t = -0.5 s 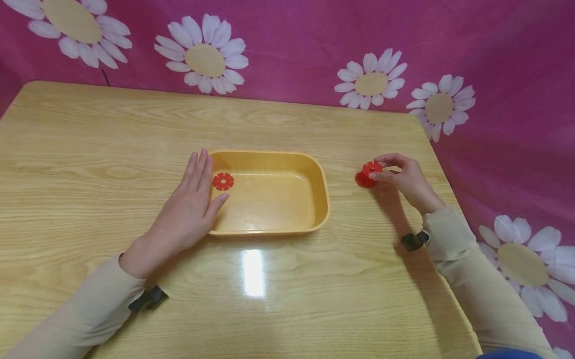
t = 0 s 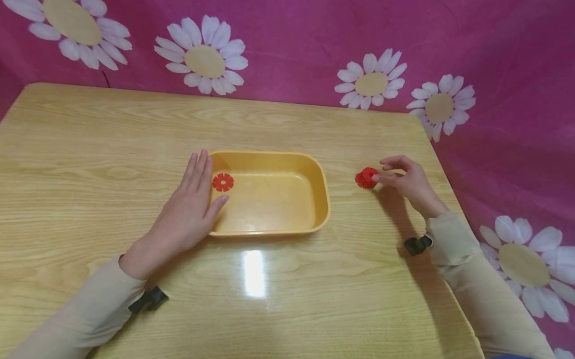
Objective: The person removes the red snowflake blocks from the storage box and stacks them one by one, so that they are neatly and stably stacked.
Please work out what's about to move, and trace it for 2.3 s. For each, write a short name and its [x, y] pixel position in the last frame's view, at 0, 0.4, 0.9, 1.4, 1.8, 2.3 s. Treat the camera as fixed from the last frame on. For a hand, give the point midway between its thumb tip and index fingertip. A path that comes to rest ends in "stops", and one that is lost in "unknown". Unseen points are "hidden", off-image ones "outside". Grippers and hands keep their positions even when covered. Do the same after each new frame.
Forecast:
right hand: [376, 168] [336, 159] [244, 175] [232, 180] [225, 188] [231, 190]

